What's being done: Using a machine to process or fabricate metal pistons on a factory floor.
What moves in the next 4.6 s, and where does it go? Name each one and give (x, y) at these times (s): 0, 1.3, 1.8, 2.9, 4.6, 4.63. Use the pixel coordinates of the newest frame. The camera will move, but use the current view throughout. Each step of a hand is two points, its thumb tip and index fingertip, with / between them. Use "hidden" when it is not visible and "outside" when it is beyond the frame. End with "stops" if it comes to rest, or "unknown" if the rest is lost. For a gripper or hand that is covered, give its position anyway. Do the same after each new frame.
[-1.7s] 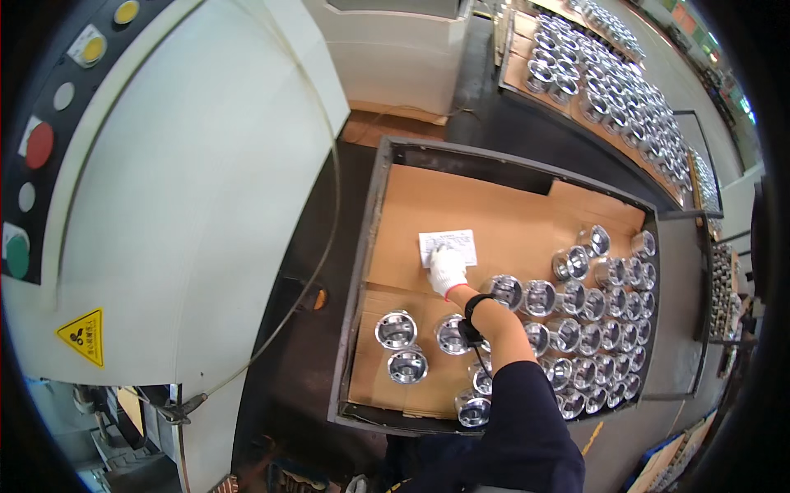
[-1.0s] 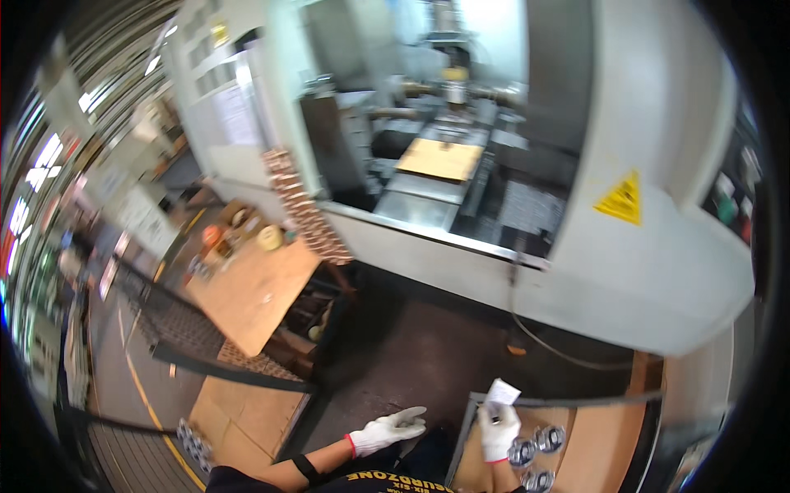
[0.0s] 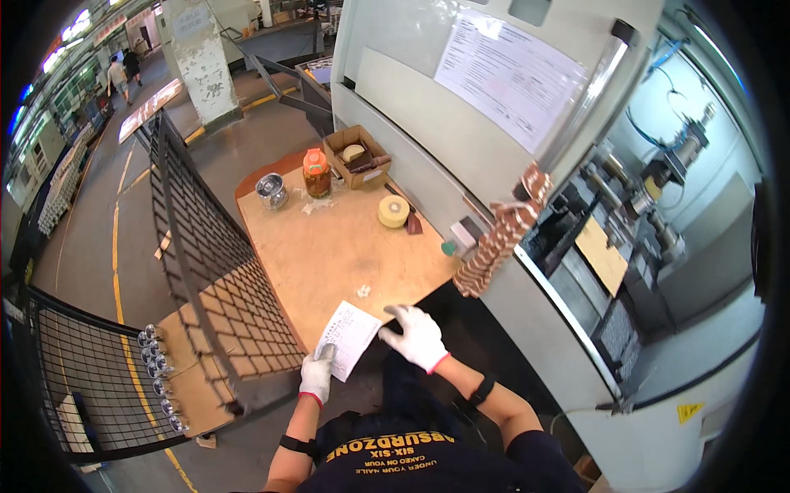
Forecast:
white handwritten paper note: (348, 339) (359, 225) (376, 223) (380, 190) hidden hidden
yellow round press block: (393, 211) (403, 175) (410, 171) (401, 193) (505, 289) (505, 289)
maroon abrasive pad: (413, 223) (371, 258) (377, 264) (377, 264) hidden hidden
left hand: (330, 344)/(331, 345) (342, 242)/(341, 255) (367, 240)/(368, 250) (339, 229)/(334, 231) (491, 438)/(487, 431) (496, 437)/(492, 432)
right hand: (382, 332)/(390, 311) (427, 185)/(407, 192) (444, 191)/(412, 194) (370, 222)/(394, 201) outside outside

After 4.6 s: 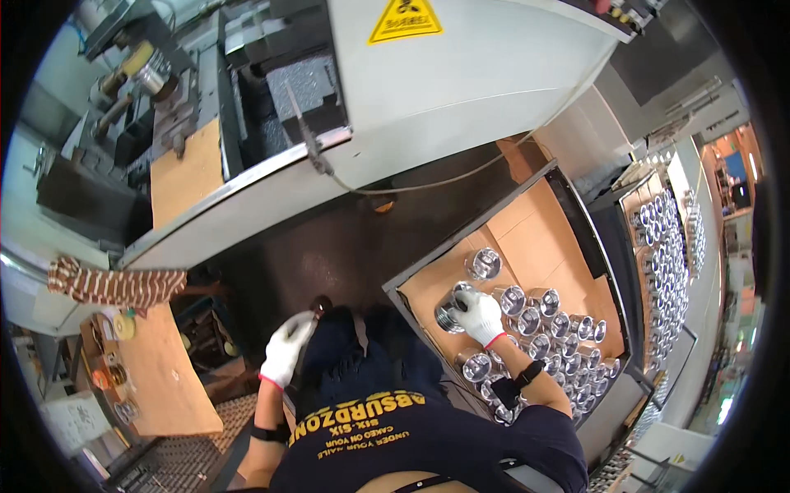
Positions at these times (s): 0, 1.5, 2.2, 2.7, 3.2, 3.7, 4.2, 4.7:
silver metal piston: (453, 311) (150, 178) stops
silver metal piston: (154, 75) (154, 75) (154, 75) (158, 69) (204, 152) (191, 155) stops
yellow round press block: (138, 58) (138, 58) (154, 61) (216, 73) (237, 95) (179, 166) (128, 244) (115, 271)
air blow gun with hose: (315, 150) (315, 150) (315, 150) (315, 150) (315, 150) (315, 150) (352, 153) (154, 99)
left hand: (306, 324)/(309, 316) (134, 222)/(131, 212) (116, 108)/(127, 99) (164, 72)/(158, 53) (205, 158)/(207, 126) (164, 177)/(204, 171) (115, 228)/(144, 212) (99, 262)/(127, 236)
right hand: (451, 311)/(456, 297) (162, 198)/(161, 156) (150, 77)/(166, 49) (215, 100)/(245, 62) (239, 123)/(268, 86) (180, 206)/(205, 156) (360, 171)/(376, 161) (191, 112)/(203, 90)

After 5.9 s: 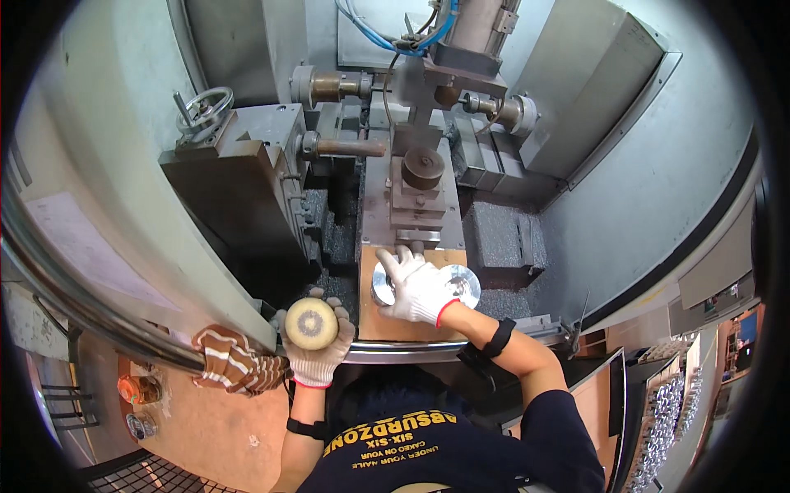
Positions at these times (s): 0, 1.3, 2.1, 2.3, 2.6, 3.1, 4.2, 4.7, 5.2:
silver metal piston: (391, 282) (421, 154) stops
yellow round press block: (311, 324) (312, 333) (311, 334) (312, 332) (314, 327) (369, 353) (457, 184) (436, 123) (435, 127)
left hand: (279, 311)/(317, 293) (277, 322)/(317, 299) (276, 321)/(317, 299) (277, 319)/(317, 298) (279, 314)/(321, 294) (335, 356)/(363, 337) (339, 376)/(353, 375) (377, 329)/(364, 322) (374, 326)/(361, 320)
right hand: (387, 302)/(386, 255) (416, 159)/(423, 119) (406, 150)/(412, 121) (408, 148)/(413, 120) (414, 147)/(426, 109) (372, 378)/(367, 322) (449, 208)/(473, 160) (422, 136)/(445, 113) (452, 141)/(475, 124)

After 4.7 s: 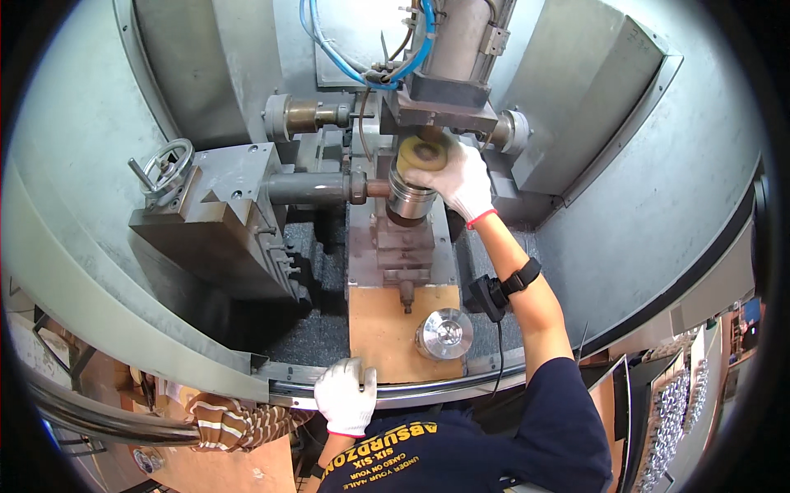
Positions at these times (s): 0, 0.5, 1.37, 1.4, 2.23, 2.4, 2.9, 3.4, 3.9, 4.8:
silver metal piston: (444, 334) (444, 334) (444, 334) (444, 334) (449, 455) outside outside outside (183, 462) (170, 470)
left hand: (372, 371)/(358, 365) (368, 368)/(355, 362) (364, 354)/(344, 342) (378, 351)/(354, 337) (423, 462)/(400, 428) outside outside outside outside outside
right hand: (407, 171)/(432, 142) (440, 178)/(466, 154) (710, 309)/(703, 305) (706, 311)/(698, 308) (548, 385)/(547, 400) (498, 400)/(502, 412) outside outside (191, 467)/(191, 456) (414, 483)/(411, 477)

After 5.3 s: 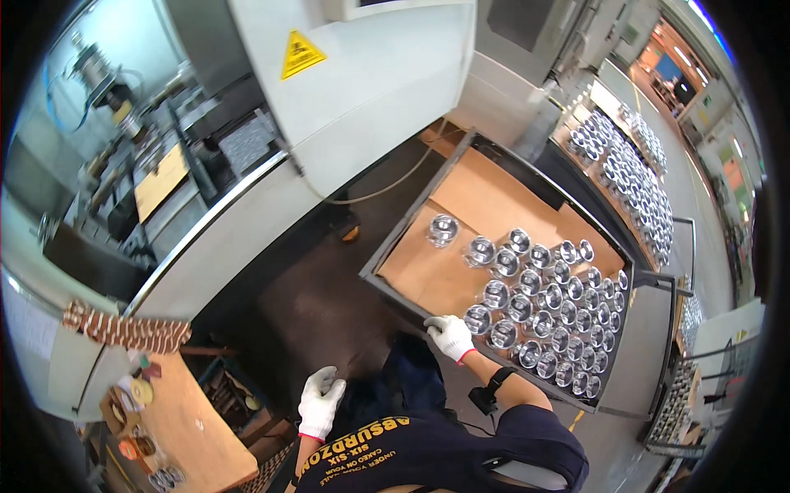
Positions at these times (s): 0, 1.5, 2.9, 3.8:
silver metal piston: (479, 251) (294, 306) (139, 193) (138, 190)
left hand: (341, 383)/(330, 371) (257, 300)/(280, 289) (163, 263)/(165, 271) (208, 282)/(202, 272)
right hand: (430, 328)/(428, 323) (289, 277)/(274, 274) (137, 208)/(141, 180) (391, 299)/(399, 299)

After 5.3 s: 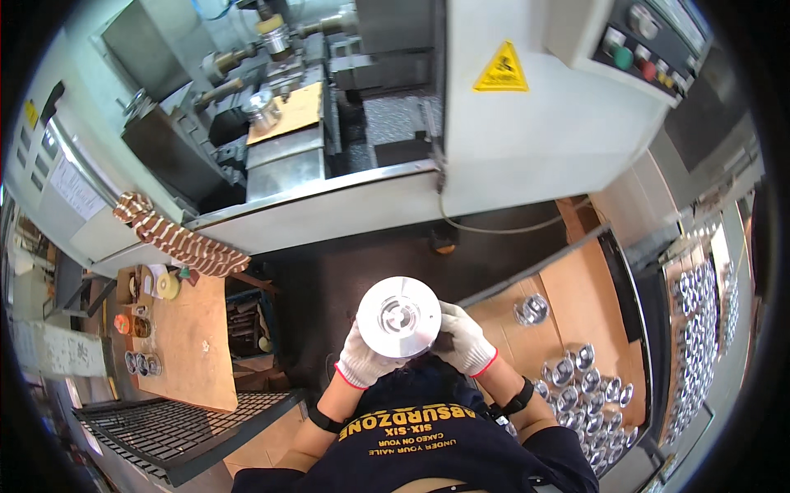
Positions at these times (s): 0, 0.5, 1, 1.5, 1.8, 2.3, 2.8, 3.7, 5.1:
silver metal piston: (399, 318) (240, 212) (292, 130) (298, 101) (303, 102) (309, 96) (293, 100) (293, 100) hidden
left hand: (356, 310)/(396, 301) (248, 231)/(255, 216) (262, 199)/(255, 189) (266, 192)/(262, 194) (270, 191)/(267, 195) (277, 189)/(272, 193) (285, 197)/(285, 201) (296, 226)/(284, 207) (413, 177)/(407, 177)
right hand: (426, 313)/(412, 299) (307, 199)/(285, 224) (300, 126)/(313, 115) (294, 112)/(308, 83) (296, 110)/(308, 84) (304, 109)/(312, 76) (291, 202)/(286, 186) (286, 265)/(282, 231) (489, 353)/(494, 344)

